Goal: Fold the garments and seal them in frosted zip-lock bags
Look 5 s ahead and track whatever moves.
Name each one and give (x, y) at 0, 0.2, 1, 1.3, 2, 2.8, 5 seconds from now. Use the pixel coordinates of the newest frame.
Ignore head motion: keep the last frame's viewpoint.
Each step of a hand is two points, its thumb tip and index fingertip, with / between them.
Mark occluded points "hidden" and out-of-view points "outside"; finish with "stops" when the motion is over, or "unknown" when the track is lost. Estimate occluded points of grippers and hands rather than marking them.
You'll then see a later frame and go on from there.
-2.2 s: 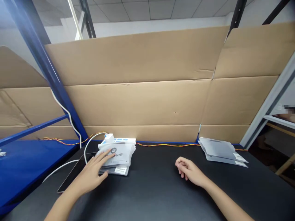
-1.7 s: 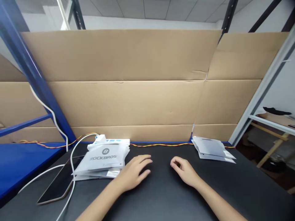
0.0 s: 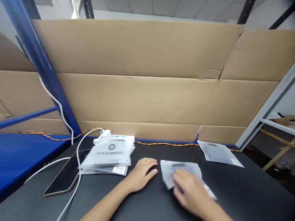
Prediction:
frosted zip-lock bag with barcode label: (184, 176) (177, 193) (181, 202) (170, 192) (168, 197) (164, 164) (162, 149)
navy blue garment: hidden hidden hidden (170, 196) (167, 201) (201, 169) (157, 202)
left hand: (156, 171)/(160, 165) (156, 171)/(158, 172) (161, 180)/(159, 182) (151, 159)/(150, 166) (154, 164)/(155, 168) (148, 145)/(150, 147) unknown
right hand: (178, 186)/(176, 188) (159, 215)/(160, 204) (166, 181)/(167, 186) (184, 172)/(189, 178) (179, 194)/(170, 180) (205, 164)/(204, 159) (203, 201)/(201, 189)

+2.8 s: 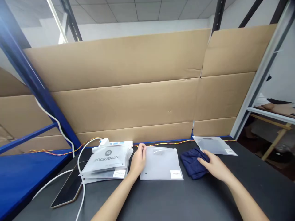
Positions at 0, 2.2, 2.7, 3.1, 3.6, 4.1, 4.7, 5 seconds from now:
frosted zip-lock bag with barcode label: (160, 163) (158, 150) stops
navy blue garment: (195, 163) (156, 200) (163, 203) (167, 204) (172, 206) (170, 190) (168, 192) (168, 192)
right hand: (199, 158)/(198, 154) (198, 192)/(196, 182) (212, 219)/(210, 218) unknown

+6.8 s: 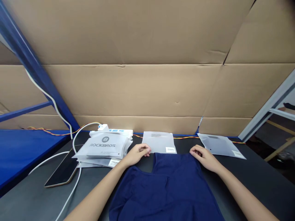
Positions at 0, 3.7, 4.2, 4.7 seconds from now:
navy blue garment: (166, 188) (177, 192) (160, 191) (170, 187)
left hand: (151, 149)/(151, 153) (147, 200)/(150, 200) (163, 204)/(171, 203) unknown

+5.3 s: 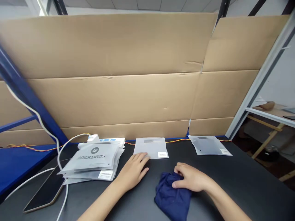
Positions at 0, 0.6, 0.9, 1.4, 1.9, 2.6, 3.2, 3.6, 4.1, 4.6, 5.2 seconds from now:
frosted zip-lock bag with barcode label: (151, 148) (146, 171) (151, 200) (156, 211) (155, 212) (159, 213) (147, 212) (145, 208) (157, 205) (163, 208) (164, 210)
navy blue garment: (173, 195) (189, 177) (185, 162) (169, 169) (164, 179) (164, 189) (163, 194) (160, 192) (160, 189) (161, 208) (162, 213)
left hand: (147, 169)/(151, 163) (140, 168)/(142, 155) (147, 188)/(151, 176) (155, 186)/(156, 189) (159, 186)/(156, 187) (145, 187)/(147, 185) (150, 184)/(148, 185) (148, 180)/(144, 182) (149, 176)/(146, 177) (151, 184)/(148, 186) (152, 190)/(149, 192)
right hand: (174, 184)/(177, 178) (188, 164)/(185, 159) (186, 154)/(186, 148) (174, 162)/(172, 155) (169, 179)/(164, 168) (172, 182)/(166, 172) (166, 190)/(165, 181) (165, 188)/(162, 182) (165, 170)/(163, 176) (165, 174)/(161, 188) (166, 178)/(162, 194)

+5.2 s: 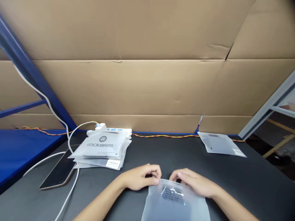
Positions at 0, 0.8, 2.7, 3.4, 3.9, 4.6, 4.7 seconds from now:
frosted zip-lock bag with barcode label: (174, 204) (169, 199) (180, 170) (124, 149) (105, 142) (101, 143) (101, 143)
left hand: (162, 183)/(158, 184) (157, 194)/(158, 190) (168, 189)/(176, 167) (115, 155)/(137, 143) (106, 149)/(113, 138) (163, 167)/(166, 158) (162, 166)/(166, 156)
right hand: (176, 173)/(171, 187) (184, 183)/(185, 182) (188, 152)/(189, 151) (189, 150)/(184, 152) (184, 155)/(180, 162) (174, 157)/(170, 152) (172, 157)/(167, 150)

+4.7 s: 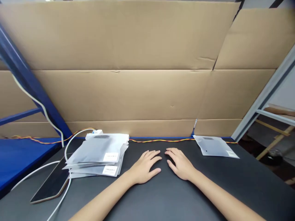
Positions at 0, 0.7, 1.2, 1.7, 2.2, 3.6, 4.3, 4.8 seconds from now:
frosted zip-lock bag with barcode label: (215, 147) (215, 147) (213, 147) (173, 188) (179, 198) (161, 185) (163, 186) (159, 189)
navy blue garment: hidden hidden hidden (174, 189) (180, 201) (160, 187) (163, 185) (168, 185)
left hand: (160, 172)/(164, 161) (157, 169)/(163, 161) (158, 171)/(162, 163) (157, 166)/(157, 168) (162, 171)/(162, 173) (149, 154)/(149, 159) (150, 157)/(150, 162) (158, 162)/(158, 166)
right hand: (170, 162)/(165, 155) (175, 162)/(169, 157) (210, 143)/(211, 139) (171, 182)/(168, 170) (164, 174)/(167, 177) (170, 172)/(164, 169) (168, 179)/(161, 169) (168, 186)/(168, 185)

